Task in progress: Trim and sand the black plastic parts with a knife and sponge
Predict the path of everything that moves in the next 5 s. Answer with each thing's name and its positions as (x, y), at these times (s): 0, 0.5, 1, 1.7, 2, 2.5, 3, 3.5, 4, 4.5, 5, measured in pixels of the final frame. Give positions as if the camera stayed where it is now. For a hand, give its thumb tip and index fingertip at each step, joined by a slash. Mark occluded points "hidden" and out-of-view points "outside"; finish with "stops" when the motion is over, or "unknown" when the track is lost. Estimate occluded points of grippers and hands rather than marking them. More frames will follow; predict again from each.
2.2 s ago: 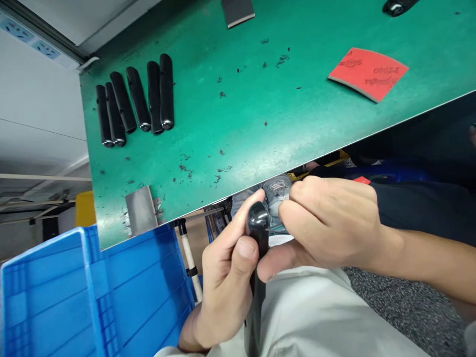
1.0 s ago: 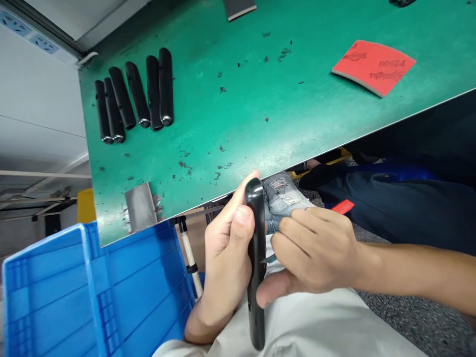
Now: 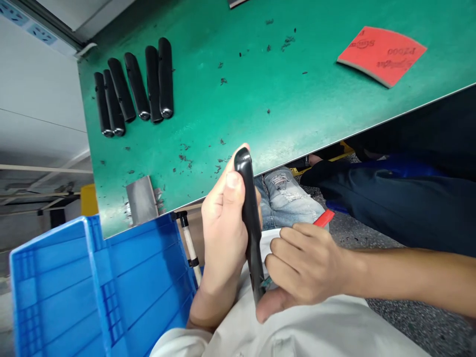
long black plastic part: (252, 230) (206, 180) (171, 174) (192, 161) (176, 207) (181, 214) (195, 228) (207, 239) (208, 239) (215, 253) (222, 250)
red-handled knife: (323, 219) (310, 224) (294, 248) (311, 249) (321, 224) (336, 187) (355, 188) (347, 193) (349, 193) (345, 191) (333, 196)
left hand: (235, 165)/(250, 147) (155, 103)/(191, 94) (73, 101)/(113, 82) (207, 197)/(152, 151) (223, 221)/(234, 215) (234, 259)/(246, 235) (226, 245)/(243, 225) (231, 253)/(250, 229) (232, 255)/(247, 226) (237, 264)/(252, 231) (242, 262)/(252, 232)
right hand: (247, 311)/(287, 270) (250, 282)/(281, 267) (259, 227)/(256, 234) (250, 253)/(249, 234) (284, 255)/(257, 240) (231, 309)/(270, 260) (240, 328)/(273, 267) (235, 336)/(278, 258) (241, 317)/(279, 259) (243, 318)/(282, 268) (246, 335)/(277, 259)

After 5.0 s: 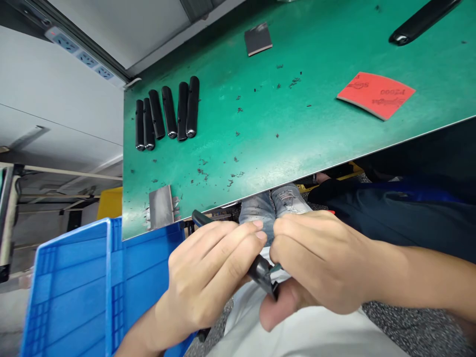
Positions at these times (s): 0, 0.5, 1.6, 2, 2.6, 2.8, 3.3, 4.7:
long black plastic part: (237, 253) (238, 253) (257, 262) (258, 263) (258, 263) (257, 265) (255, 279) (254, 277)
red-handled knife: (330, 212) (326, 211) (288, 249) (286, 255) (335, 201) (330, 196) (284, 238) (351, 181)
left hand: (253, 265)/(262, 239) (253, 263)/(261, 237) (265, 298)/(266, 229) (265, 292)/(267, 230) (263, 296)/(266, 232) (263, 294)/(269, 228) (255, 246)/(273, 216) (259, 241)/(274, 213)
right hand: (257, 317)/(282, 265) (261, 311)/(283, 272) (262, 282)/(293, 245) (274, 257)/(295, 251) (277, 256)/(295, 257) (272, 255)/(295, 251) (261, 270)/(293, 235) (263, 254)/(302, 228)

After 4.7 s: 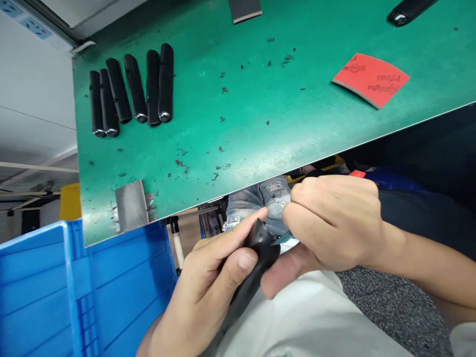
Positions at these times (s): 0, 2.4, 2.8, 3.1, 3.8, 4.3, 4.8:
long black plastic part: (242, 296) (251, 249) (254, 235) (254, 233) (239, 213) (228, 201) (211, 188)
red-handled knife: (356, 175) (325, 211) (321, 214) (321, 215) (311, 221) (308, 223) (291, 241)
left hand: (247, 247)/(265, 214) (246, 180)/(254, 166) (250, 167)/(263, 157) (248, 165)/(264, 155) (224, 145)/(243, 141) (200, 132)/(224, 131) (150, 137)/(173, 144)
right hand: (253, 265)/(297, 229) (252, 280)/(275, 251) (242, 289)/(278, 260) (246, 288)/(279, 256) (240, 301)/(276, 264) (236, 305)/(273, 267) (260, 250)/(259, 237)

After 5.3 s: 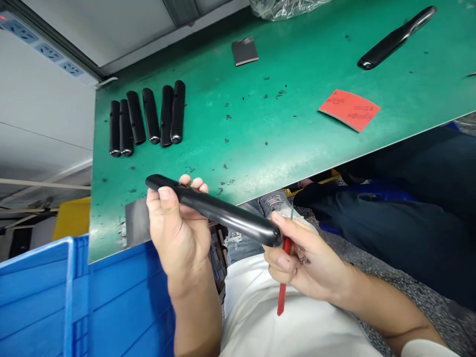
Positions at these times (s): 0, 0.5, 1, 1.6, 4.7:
long black plastic part: (213, 209) (200, 208) (240, 215) (185, 213) (267, 256)
red-handled knife: (285, 266) (285, 260) (301, 251) hidden hidden
red sanding sponge: (350, 110) (350, 110) (350, 110) (350, 110) (290, 111)
left hand: (163, 184)/(165, 179) (153, 193)/(136, 189) (171, 236)/(119, 227) (161, 192)/(190, 164) (291, 202)/(298, 217)
right hand: (271, 212)/(275, 245) (286, 214)/(288, 242) (303, 203)/(309, 231) (265, 127)/(269, 108) (302, 156)/(272, 137)

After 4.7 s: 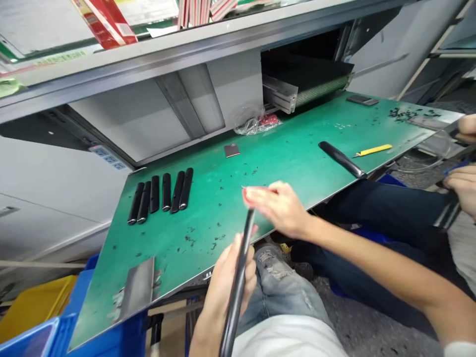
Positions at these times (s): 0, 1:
long black plastic part: (239, 281) (217, 297)
red sanding sponge: (248, 196) (231, 199)
left hand: (249, 244)/(258, 255) (225, 282)/(235, 285)
right hand: (255, 218)/(243, 208) (237, 223)/(227, 219)

